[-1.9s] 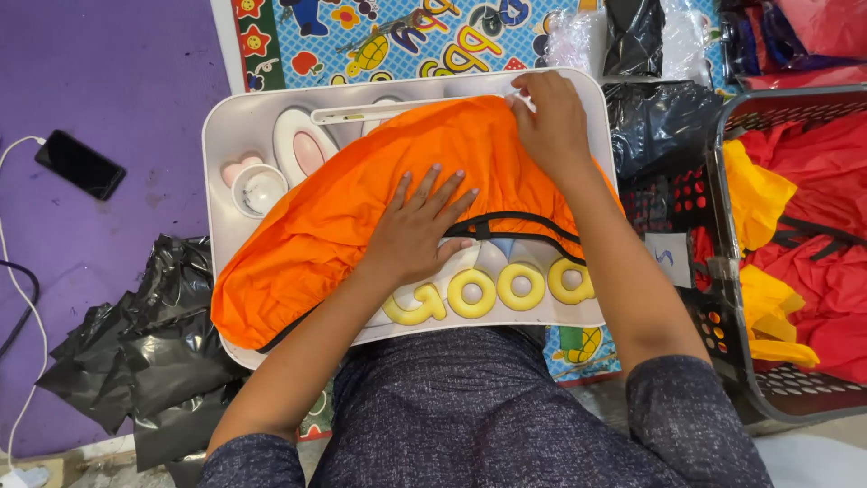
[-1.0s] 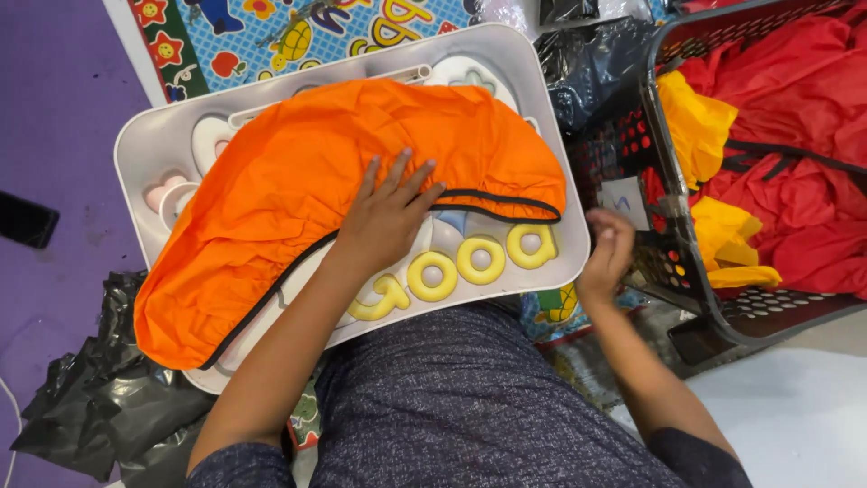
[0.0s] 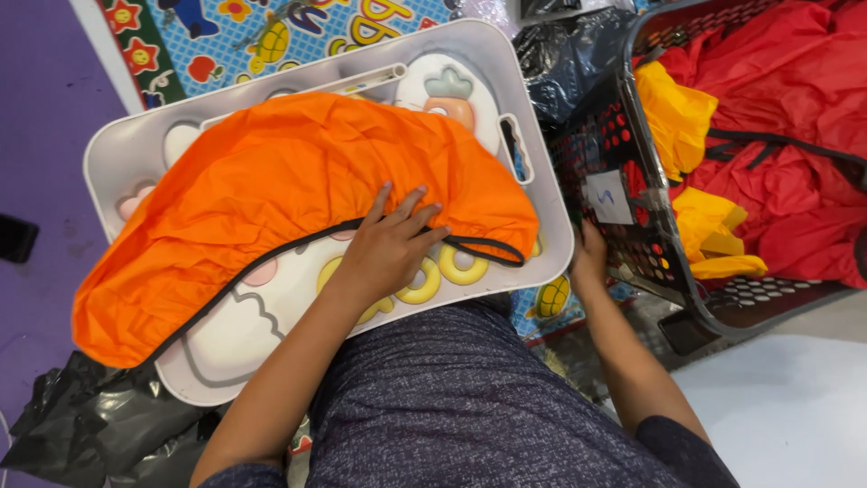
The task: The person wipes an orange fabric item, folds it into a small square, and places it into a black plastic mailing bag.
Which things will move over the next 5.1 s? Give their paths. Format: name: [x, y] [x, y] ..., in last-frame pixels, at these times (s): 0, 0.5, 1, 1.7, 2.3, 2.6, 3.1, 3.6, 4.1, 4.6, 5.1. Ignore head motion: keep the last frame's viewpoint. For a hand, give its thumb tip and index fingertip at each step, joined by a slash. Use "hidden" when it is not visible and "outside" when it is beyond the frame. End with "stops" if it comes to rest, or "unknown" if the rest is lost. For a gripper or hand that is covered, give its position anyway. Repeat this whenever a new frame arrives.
orange fabric cover with black trim: [301, 179] [285, 195] [284, 198] [295, 202] [301, 188] [297, 187] [303, 202] [295, 192] [299, 195] [301, 197] [291, 194]
green scouring pad: hidden [534, 187] [491, 134] [392, 125] [351, 94] [363, 107] [287, 180] [240, 110] [226, 116] [264, 146] [216, 147]
left hand: [430, 236]/[445, 229] [441, 281]/[447, 243] [440, 284]/[447, 246] [450, 301]/[465, 260] [330, 254]/[324, 212] [296, 239]/[279, 224] [289, 250]/[293, 236] [294, 264]/[295, 239] [303, 268]/[306, 241] [305, 265]/[290, 235] [297, 272]/[279, 238]
right hand: [571, 227]/[565, 220] [538, 202]/[529, 173] [493, 155]/[484, 128] [406, 138]/[401, 129] [376, 106]/[363, 92] [380, 119]/[368, 107] [310, 176]/[296, 169] [265, 110]/[254, 97] [248, 120]/[231, 107] [285, 140]/[281, 133] [240, 148]/[219, 137]

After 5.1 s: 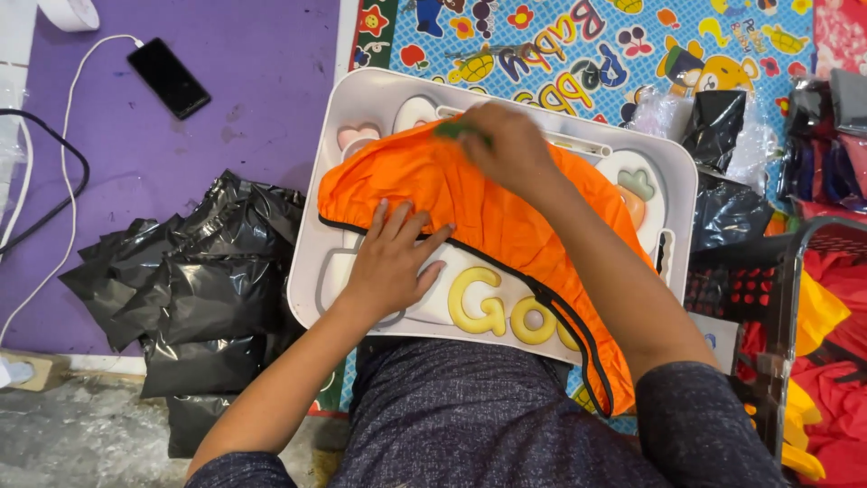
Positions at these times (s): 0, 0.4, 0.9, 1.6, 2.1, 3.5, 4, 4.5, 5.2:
orange fabric cover with black trim: [481, 197] [482, 200] [483, 196] [490, 196] [509, 192] [499, 204] [501, 200] [498, 209] [491, 205]
green scouring pad: [454, 130] [426, 179] [418, 73] [498, 105] [418, 172] [518, 95] [516, 176] [429, 174] [463, 69]
left hand: [443, 260]/[447, 225] [436, 259]/[435, 225] [425, 262]/[431, 231] [421, 255]/[417, 228] [415, 249]/[420, 238] [416, 260]/[420, 241] [388, 190]/[379, 169] [399, 213]/[373, 150] [357, 184]/[360, 141]
right hand: [471, 142]/[462, 124] [442, 180]/[428, 172] [425, 85]/[431, 74] [503, 113]/[512, 105] [440, 170]/[443, 172] [527, 100]/[537, 98] [525, 176]/[530, 167] [441, 169]/[434, 162] [475, 76]/[479, 72]

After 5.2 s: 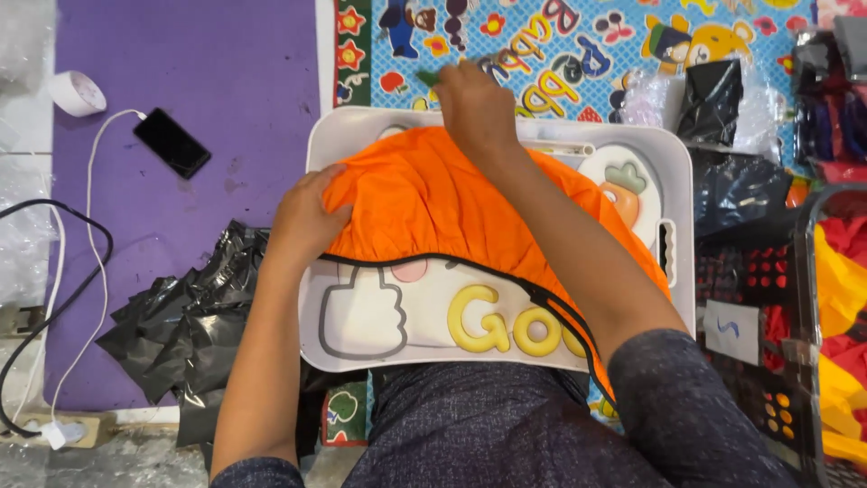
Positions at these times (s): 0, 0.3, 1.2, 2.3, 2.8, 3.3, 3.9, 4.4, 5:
orange fabric cover with black trim: [481, 210] [480, 212] [496, 212] [515, 223] [535, 212] [591, 206] [614, 209] [517, 196] [506, 202]
green scouring pad: [429, 79] [420, 74] [440, 335] stops
left hand: [343, 212]/[340, 169] [352, 214]/[339, 169] [327, 226]/[327, 217] [330, 234]/[330, 206] [352, 275]/[341, 203] [382, 246]/[389, 237] [417, 272]/[412, 226] [398, 238]/[419, 234] [392, 252]/[398, 227]
right hand: [441, 84]/[444, 80] [426, 102]/[428, 100] [569, 286]/[596, 258] [702, 326]/[716, 335] [747, 330]/[777, 284] [813, 316]/[860, 288] [826, 259]/outside [424, 266]/[413, 258] [544, 236]/[553, 198]

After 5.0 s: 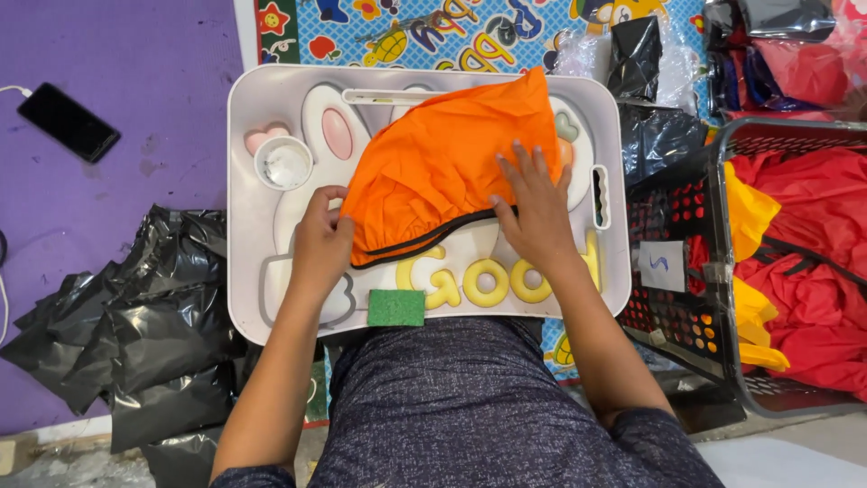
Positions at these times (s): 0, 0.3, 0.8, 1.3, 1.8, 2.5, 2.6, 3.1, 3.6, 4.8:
orange fabric cover with black trim: [454, 163] [435, 171] [443, 171] [436, 171] [433, 169] [452, 155] [458, 147] [476, 128] [461, 134] [453, 160]
green scouring pad: [396, 308] [396, 308] [396, 308] [396, 308] [396, 308] [396, 308] [396, 308] [396, 308] [426, 294] hidden
left hand: [345, 221]/[349, 196] [329, 227]/[333, 194] [442, 150]/[443, 113] [431, 106]/[425, 112] [447, 87]/[435, 97] [426, 83]/[419, 86] [421, 75]/[415, 79] [423, 134]/[442, 114] [429, 230]/[443, 200] [421, 202]/[425, 176]
right hand: [493, 194]/[498, 158] [494, 137]/[505, 105] [464, 168]/[486, 125] [464, 170]/[478, 124] [454, 196]/[456, 146] [485, 183]/[470, 136] [505, 170]/[488, 123] [447, 268]/[444, 232] [442, 295]/[446, 293] [488, 277]/[480, 264]

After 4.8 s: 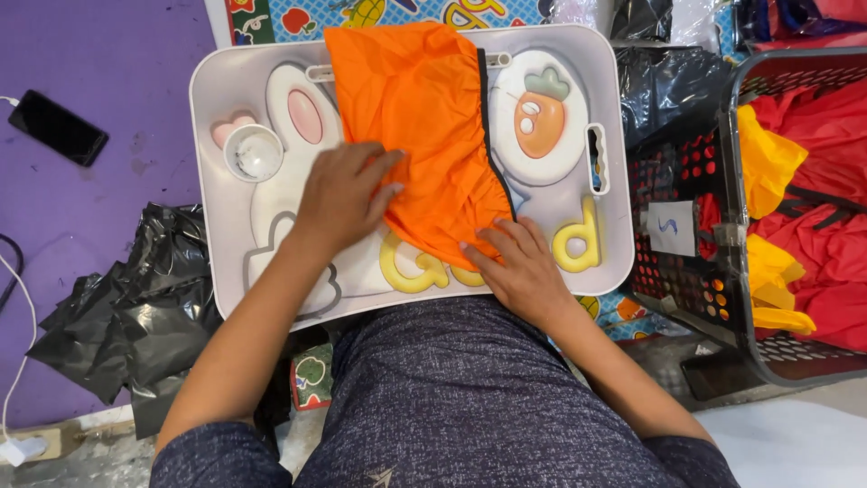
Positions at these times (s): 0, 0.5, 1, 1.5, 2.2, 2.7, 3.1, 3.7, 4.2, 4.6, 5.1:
orange fabric cover with black trim: [427, 136] [425, 146] [427, 163] [414, 160] [408, 137] [406, 149] [400, 150] [392, 147] [389, 129] stops
left hand: [396, 183]/[397, 155] [377, 119]/[366, 73] [388, 106]/[362, 55] [390, 109]/[359, 55] [426, 180]/[435, 133] [421, 184]/[426, 130] [434, 274]/[441, 223] [413, 253]/[413, 235] [374, 180]/[360, 165] [366, 171]/[350, 171] [384, 238]/[382, 174]
right hand: [473, 260]/[463, 246] [482, 282]/[472, 248] [456, 70]/[468, 64] [434, 163]/[442, 109] [417, 266]/[421, 199] [474, 276]/[466, 247] [479, 267]/[464, 253] [463, 239]/[454, 209] [440, 177]/[446, 130] [428, 216]/[430, 181] [439, 251]/[427, 179]

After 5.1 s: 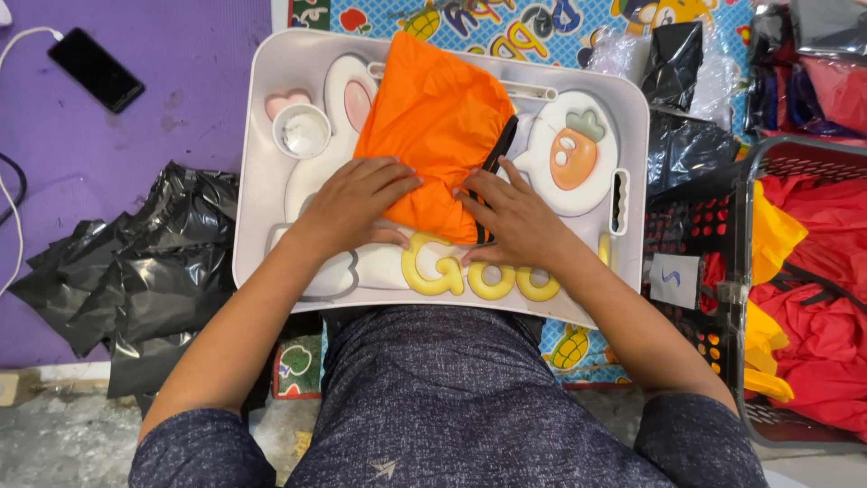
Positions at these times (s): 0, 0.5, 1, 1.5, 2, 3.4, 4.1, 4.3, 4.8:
orange fabric cover with black trim: [433, 142] [416, 165] [416, 161] [425, 153] [428, 130] [450, 140] [448, 151] [449, 153] [459, 135]
left hand: [408, 242]/[417, 181] [370, 236]/[378, 183] [368, 146]/[381, 131] [391, 119]/[380, 78] [449, 201]/[456, 175] [435, 219]/[460, 184] [437, 202]/[452, 180] [437, 204]/[395, 140] [418, 181]/[415, 134]
right hand: [457, 263]/[457, 193] [462, 241]/[460, 207] [477, 184]/[482, 164] [473, 195]/[489, 181] [463, 194]/[473, 202] [499, 122]/[498, 107] [458, 154]/[457, 111] [459, 151]/[462, 109] [468, 154]/[520, 72]

